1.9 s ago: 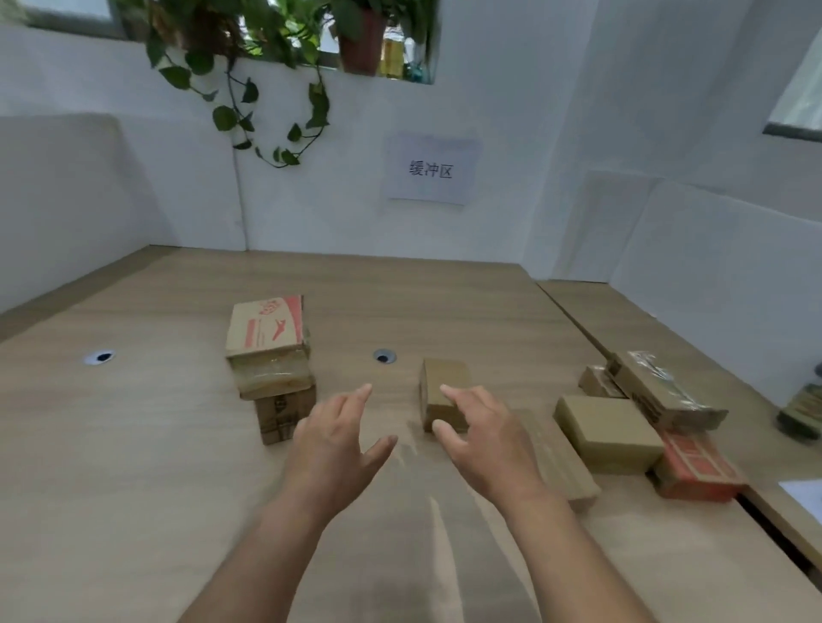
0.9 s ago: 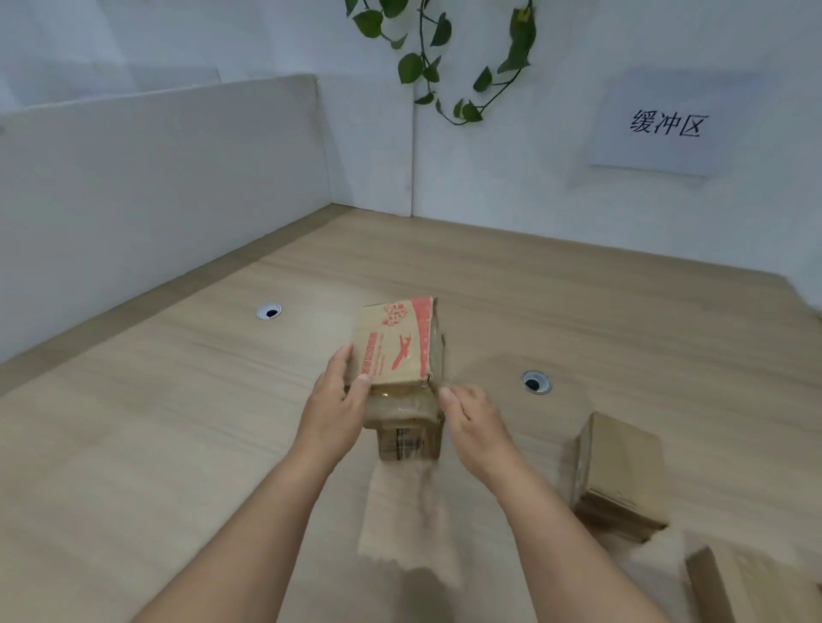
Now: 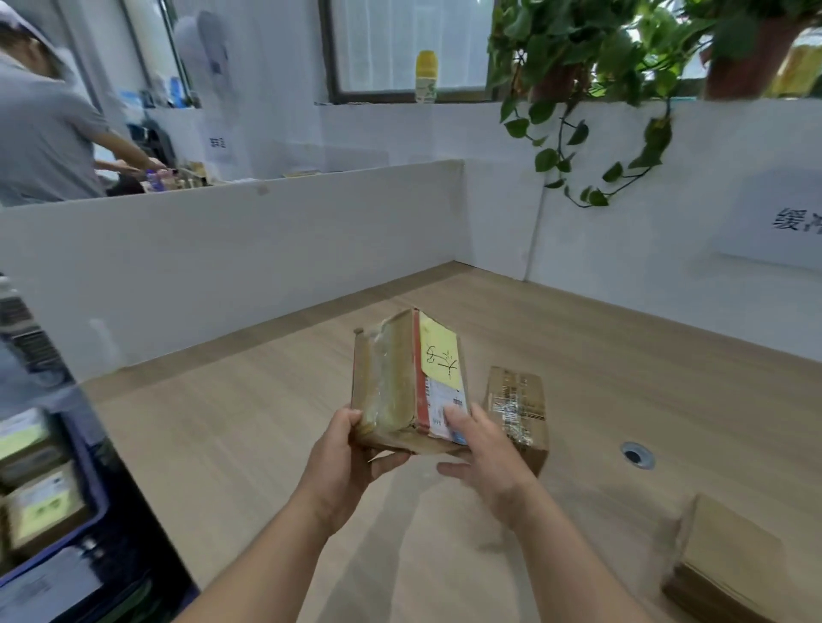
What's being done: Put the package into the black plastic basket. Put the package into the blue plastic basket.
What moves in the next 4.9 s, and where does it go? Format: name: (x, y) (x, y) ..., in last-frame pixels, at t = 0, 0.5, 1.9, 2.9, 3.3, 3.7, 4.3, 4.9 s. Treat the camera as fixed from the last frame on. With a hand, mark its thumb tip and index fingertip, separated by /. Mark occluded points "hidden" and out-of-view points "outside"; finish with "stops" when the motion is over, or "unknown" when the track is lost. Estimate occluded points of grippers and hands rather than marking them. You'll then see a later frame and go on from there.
red-printed cardboard box with yellow note: (411, 383) (318, 398) outside outside outside outside outside outside
left hand: (365, 414)/(394, 399) (289, 445)/(285, 406) outside outside outside outside outside outside
right hand: (441, 405)/(433, 398) (345, 432)/(345, 400) outside outside outside outside outside outside

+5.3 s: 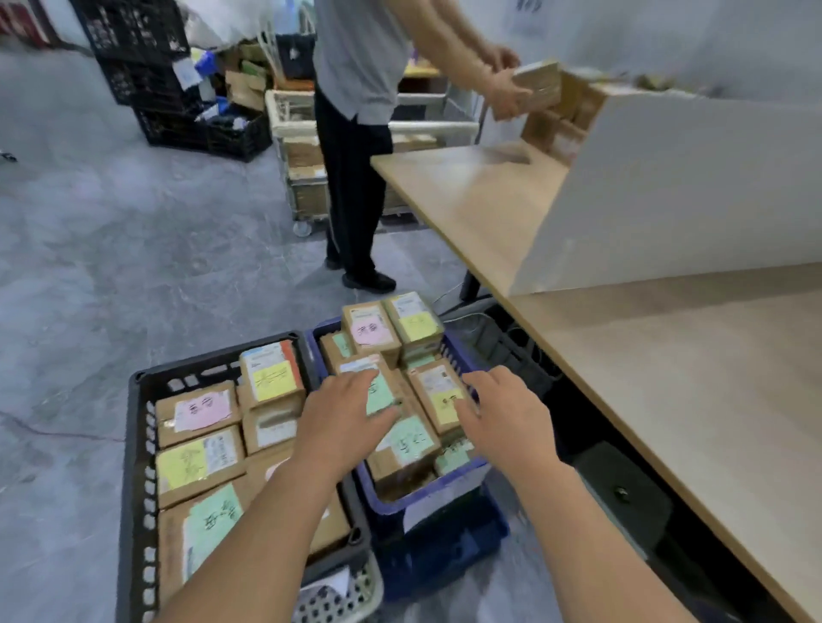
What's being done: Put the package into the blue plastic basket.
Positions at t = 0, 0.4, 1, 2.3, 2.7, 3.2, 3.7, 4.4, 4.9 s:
taped brown box with folded yellow note: hidden outside outside outside outside outside outside outside (580, 424)
left hand: (400, 397)/(377, 357) (691, 466)/(646, 396) outside outside outside outside outside outside/(814, 590) (590, 538)/(521, 476)
right hand: (457, 388)/(462, 367) (762, 497)/(749, 459) outside outside outside outside outside outside (695, 499)/(631, 430)

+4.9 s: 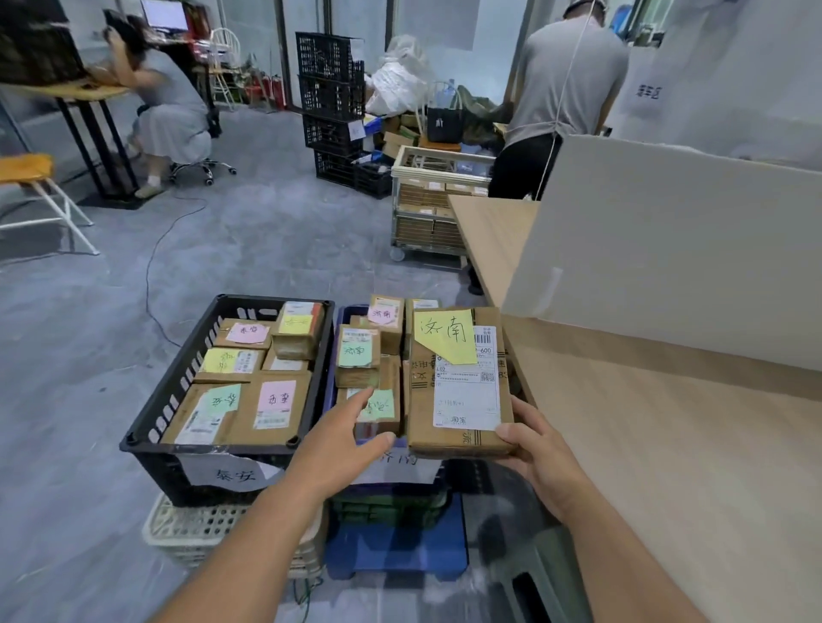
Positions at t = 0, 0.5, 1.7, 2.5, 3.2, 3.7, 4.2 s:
taped brown box with folded yellow note: (459, 382) (426, 357) (407, 355) (433, 360) stops
cardboard box with green note and barcode label: (358, 353) (358, 353) (358, 348) (388, 356) stops
left hand: (395, 431)/(372, 378) (380, 388)/(370, 354) (377, 364)/(370, 347) (374, 368)/(373, 347) (398, 349)/(390, 327) (482, 356)/(474, 325) (682, 498)/(670, 440)
right hand: (492, 435)/(494, 395) (450, 390)/(455, 377) (421, 367)/(422, 357) (449, 370)/(452, 356) (460, 355)/(465, 348) (543, 388)/(557, 368) (815, 604)/outside

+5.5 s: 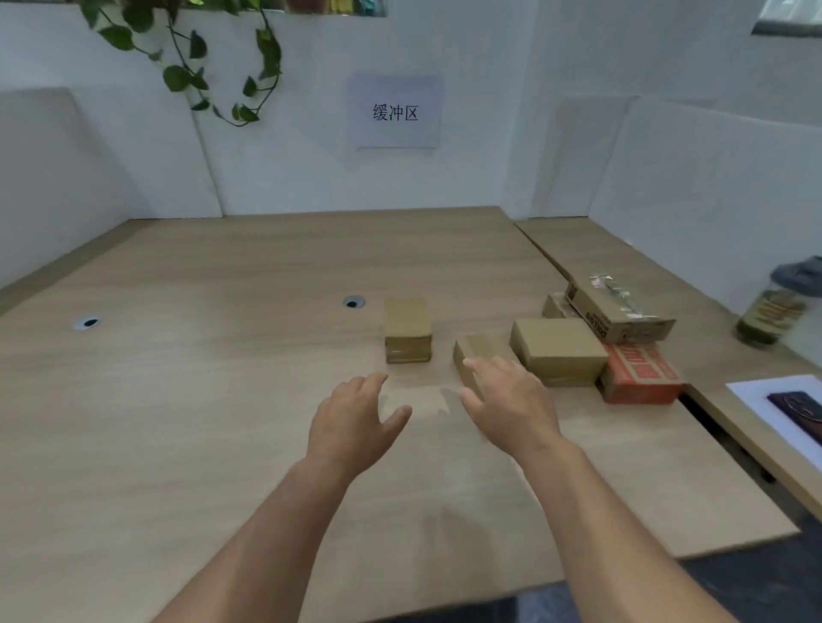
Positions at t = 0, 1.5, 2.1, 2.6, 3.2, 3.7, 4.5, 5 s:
small flat cardboard box with green note: (407, 329) (361, 336) (306, 330) (203, 406) outside outside outside outside
left hand: (408, 398)/(384, 363) (353, 335)/(332, 309) (311, 345)/(289, 324) (198, 435)/(172, 427) outside unknown
right hand: (465, 383)/(463, 355) (371, 322)/(371, 316) (337, 318)/(342, 306) (251, 386)/(231, 363) outside outside unknown

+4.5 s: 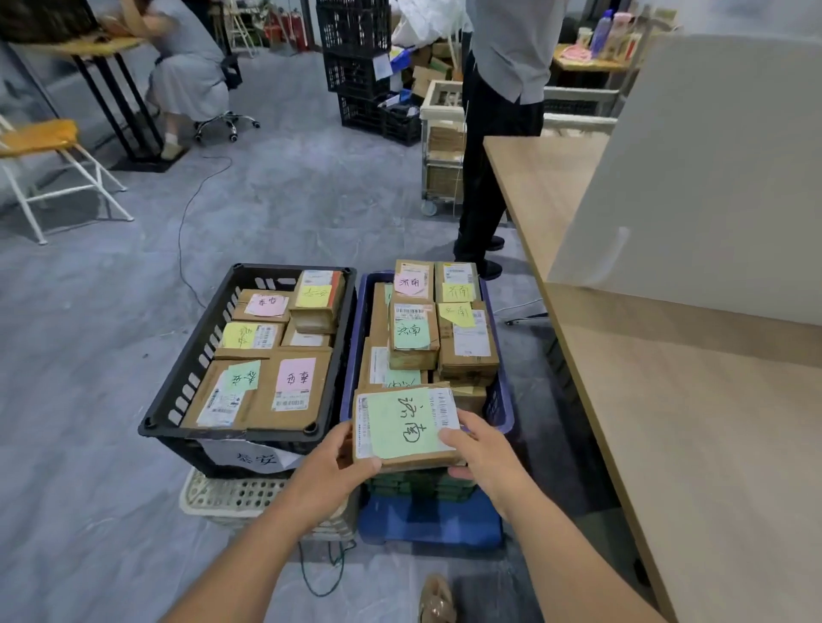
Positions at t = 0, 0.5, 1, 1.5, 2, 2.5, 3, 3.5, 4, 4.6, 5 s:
small flat cardboard box with green note: (407, 426) (404, 409) (399, 398) (391, 382) (393, 381) (393, 386) (459, 392) (458, 400) (459, 400) (461, 400) (466, 401)
left hand: (381, 458)/(366, 410) (376, 397)/(363, 395) (373, 405)/(374, 398) (374, 396)/(369, 395) (382, 375)/(368, 355) (369, 369)/(360, 355) (435, 402)/(433, 396) (432, 408)/(433, 402) (434, 405)/(432, 401) (433, 398)/(428, 400) (445, 370)/(437, 363)
right hand: (444, 431)/(440, 408) (435, 405)/(427, 385) (418, 399)/(433, 368) (409, 400)/(412, 375) (412, 388)/(421, 384) (423, 393)/(422, 386) (482, 400)/(485, 372) (482, 413)/(489, 383) (481, 416)/(490, 381) (482, 415)/(503, 387) (498, 390)/(504, 382)

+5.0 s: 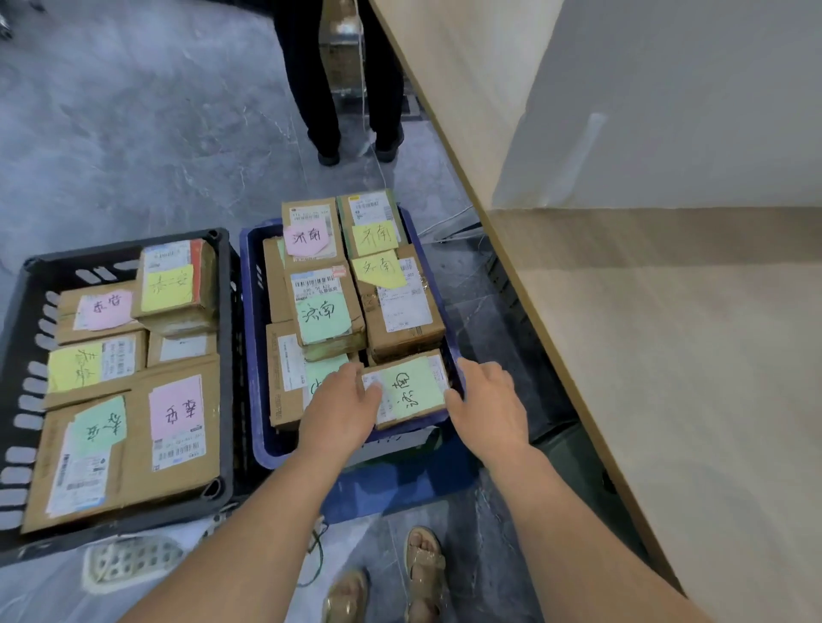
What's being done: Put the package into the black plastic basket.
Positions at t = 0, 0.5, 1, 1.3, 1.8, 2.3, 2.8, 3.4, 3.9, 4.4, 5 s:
left hand: (376, 375)/(363, 361) (481, 424)/(471, 356) outside unknown
right hand: (451, 383)/(456, 365) (616, 494)/(642, 436) unknown

